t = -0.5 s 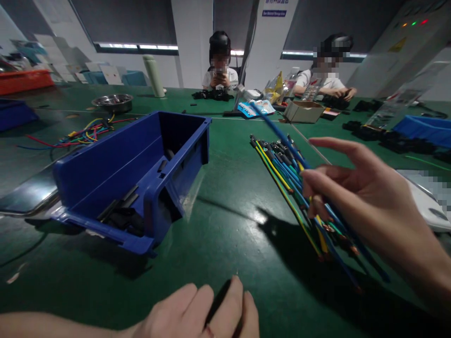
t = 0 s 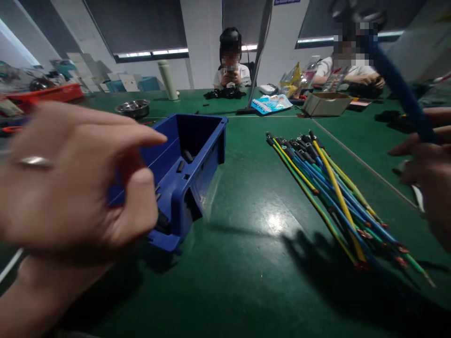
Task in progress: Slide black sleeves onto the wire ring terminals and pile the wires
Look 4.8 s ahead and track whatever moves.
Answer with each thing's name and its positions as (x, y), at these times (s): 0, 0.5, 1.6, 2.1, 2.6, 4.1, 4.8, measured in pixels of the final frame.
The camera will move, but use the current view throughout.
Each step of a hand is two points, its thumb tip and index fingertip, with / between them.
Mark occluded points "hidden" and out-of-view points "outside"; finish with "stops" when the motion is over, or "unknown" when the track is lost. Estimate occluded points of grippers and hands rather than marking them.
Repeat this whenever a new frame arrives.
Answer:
blue wire with ring terminal: (340, 169) (340, 172) (338, 186) (337, 185) (351, 199) (340, 226) (343, 209)
black sleeve: hidden hidden hidden (195, 178) hidden (244, 229) (254, 212)

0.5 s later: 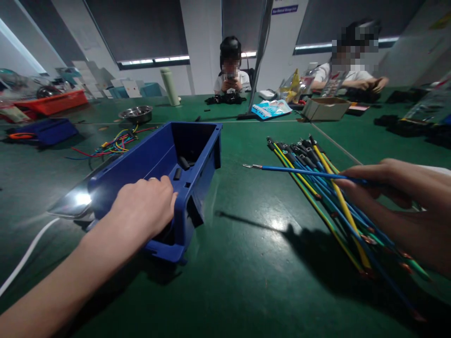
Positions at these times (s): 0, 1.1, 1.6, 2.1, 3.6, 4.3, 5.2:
blue wire with ring terminal: (342, 177) (340, 192) (339, 190) (353, 205) (343, 232) (346, 214) (356, 161)
black sleeve: hidden hidden (198, 184) hidden (249, 235) (258, 218) (307, 121)
right hand: (341, 188)/(343, 179) (323, 197)/(324, 195) (329, 193)/(328, 191) (346, 205)/(354, 201) (344, 231)/(336, 214) (345, 220)/(337, 204) (352, 169)/(344, 165)

